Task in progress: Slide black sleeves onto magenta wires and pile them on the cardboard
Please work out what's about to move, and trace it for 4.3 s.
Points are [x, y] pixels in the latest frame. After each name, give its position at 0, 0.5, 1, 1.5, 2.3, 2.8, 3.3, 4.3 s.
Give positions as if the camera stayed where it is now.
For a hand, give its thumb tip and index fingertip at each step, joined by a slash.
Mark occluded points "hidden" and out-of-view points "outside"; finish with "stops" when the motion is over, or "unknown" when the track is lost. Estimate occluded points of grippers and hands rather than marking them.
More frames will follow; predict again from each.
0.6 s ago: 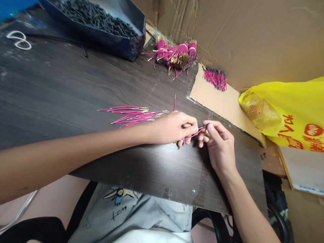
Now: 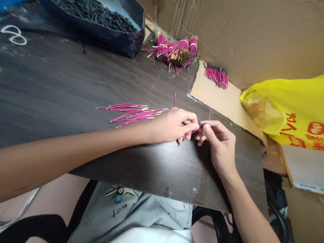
small bunch of magenta wires with black sleeves: [195, 130] [197, 130] [193, 134] [198, 130] [199, 130] [200, 128] [204, 128] [206, 127]
left hand: [199, 129]/[194, 135] [198, 131]/[194, 134] [201, 133]/[194, 135] [201, 134]/[195, 137] [201, 132]/[194, 138] [200, 131]/[189, 139] [204, 131]/[193, 139] [205, 132]/[198, 142]

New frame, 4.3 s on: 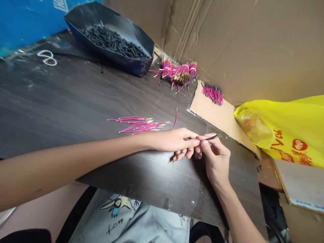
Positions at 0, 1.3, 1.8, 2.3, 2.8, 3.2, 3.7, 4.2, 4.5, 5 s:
small bunch of magenta wires with black sleeves: [205, 140] [195, 152] [199, 150] [200, 149] [213, 135] [218, 93] [218, 96] [217, 98] [218, 97] [219, 95]
left hand: [203, 145]/[197, 154] [202, 137]/[198, 139] [199, 137]/[200, 138] [200, 140]/[202, 137] [191, 133]/[200, 128] [187, 136]/[194, 138] [186, 137]/[193, 140] stops
right hand: [201, 142]/[198, 139] [191, 147]/[192, 158] [196, 142]/[192, 153] [199, 141]/[194, 151] [212, 125]/[209, 136] [219, 90]/[222, 94] [220, 92]/[223, 96] [219, 96]/[220, 99] [220, 95]/[222, 98] [221, 90]/[224, 94]

